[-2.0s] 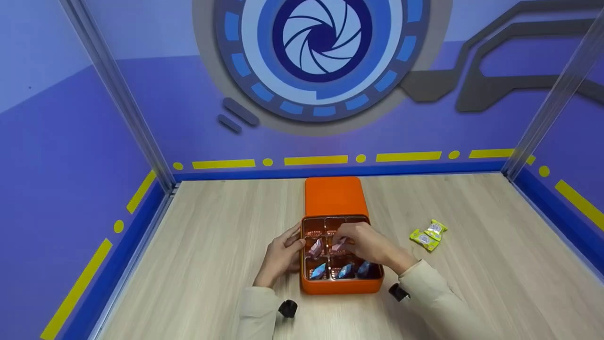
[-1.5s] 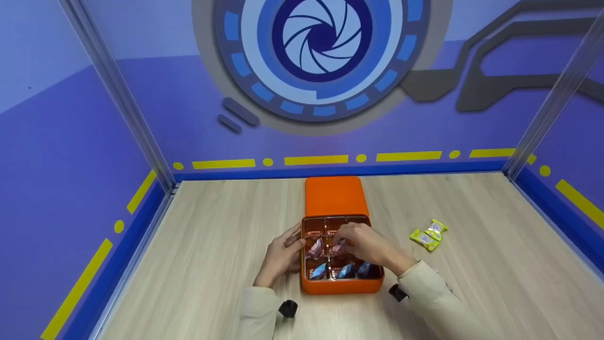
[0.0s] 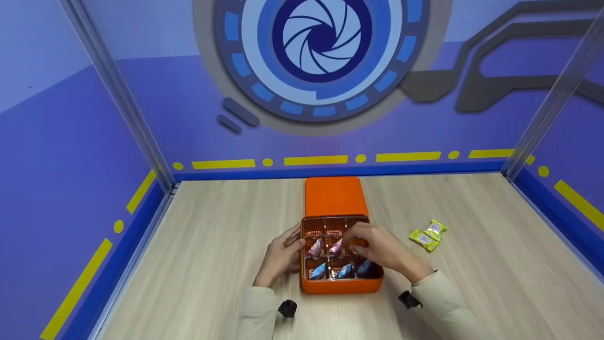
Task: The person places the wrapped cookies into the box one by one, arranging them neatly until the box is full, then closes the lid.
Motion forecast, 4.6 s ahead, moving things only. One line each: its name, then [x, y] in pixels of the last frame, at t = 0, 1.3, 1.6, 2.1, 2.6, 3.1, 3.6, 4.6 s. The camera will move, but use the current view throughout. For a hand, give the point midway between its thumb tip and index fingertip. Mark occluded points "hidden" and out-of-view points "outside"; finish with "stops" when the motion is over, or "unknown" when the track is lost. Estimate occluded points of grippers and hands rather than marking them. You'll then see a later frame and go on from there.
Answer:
pink wrapped cookie: hidden [437, 289] [437, 289] [437, 289] [436, 284] [434, 279] stops
right hand: [349, 248] [381, 249] [388, 252] [398, 256] [408, 262] [416, 271] [427, 276] [434, 281]

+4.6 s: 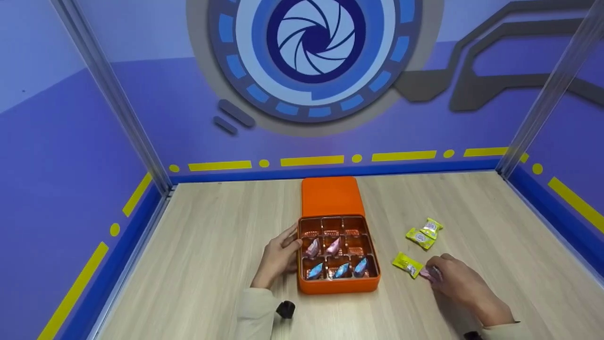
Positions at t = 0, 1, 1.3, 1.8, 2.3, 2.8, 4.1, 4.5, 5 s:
pink wrapped cookie: [430, 274] [435, 267] [435, 263] [430, 255] [421, 249] [409, 243] [381, 239] [375, 240] [370, 239]
right hand: [430, 279] [430, 268] [430, 265] [427, 258] [418, 251] [408, 247] [383, 244] [376, 244] [372, 242]

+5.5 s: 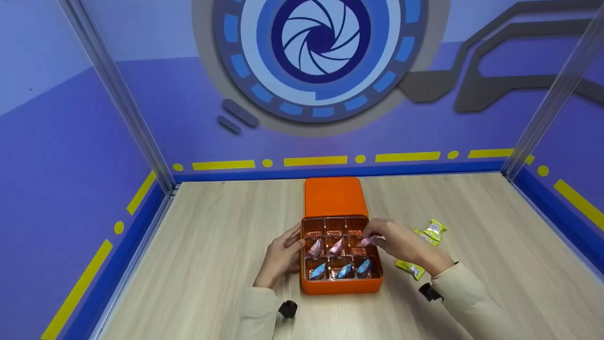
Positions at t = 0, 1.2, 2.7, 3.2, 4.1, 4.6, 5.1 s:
right hand: [370, 244] [365, 249] [368, 247] [374, 244] [388, 244] [394, 251] [400, 262]

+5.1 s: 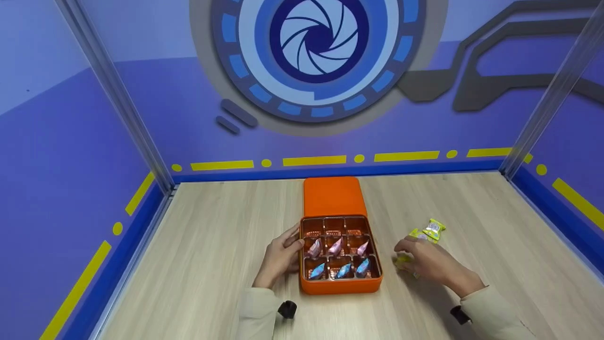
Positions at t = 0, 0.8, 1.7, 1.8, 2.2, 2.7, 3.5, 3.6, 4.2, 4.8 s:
yellow wrapped cookie: [405, 263] [406, 264] [409, 259] [409, 259] [410, 255] [401, 243] [383, 226] [379, 225] [362, 221] [349, 220]
right hand: [399, 262] [408, 271] [412, 264] [413, 263] [412, 259] [403, 247] [384, 231] [380, 230] [364, 225] [351, 222]

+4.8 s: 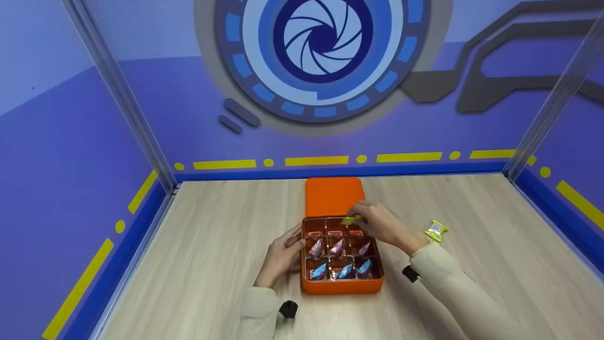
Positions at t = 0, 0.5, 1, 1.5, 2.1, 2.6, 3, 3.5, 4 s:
yellow wrapped cookie: [351, 220] [340, 221] [329, 221] [320, 223] [315, 226] stops
right hand: [353, 223] [342, 223] [331, 222] [322, 224] [317, 227] [314, 228] [315, 230] [316, 231] [325, 227]

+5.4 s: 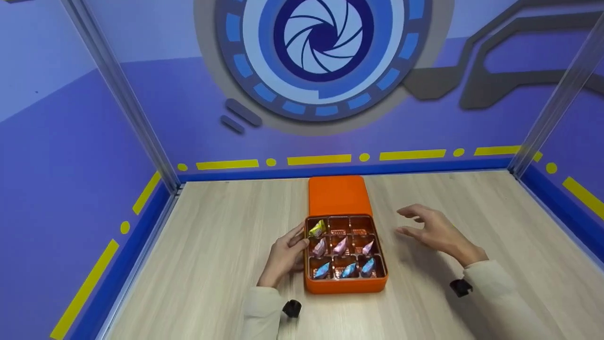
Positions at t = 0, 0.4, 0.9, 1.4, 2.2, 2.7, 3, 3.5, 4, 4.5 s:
yellow wrapped cookie: [429, 239] [429, 239] [427, 236] [427, 238] [430, 235] [428, 233] [424, 230] [409, 224] [391, 218] [378, 216]
right hand: [399, 224] [419, 230] [427, 239] [427, 244] [431, 240] [429, 238] [425, 236] [412, 230] [393, 224] [380, 222]

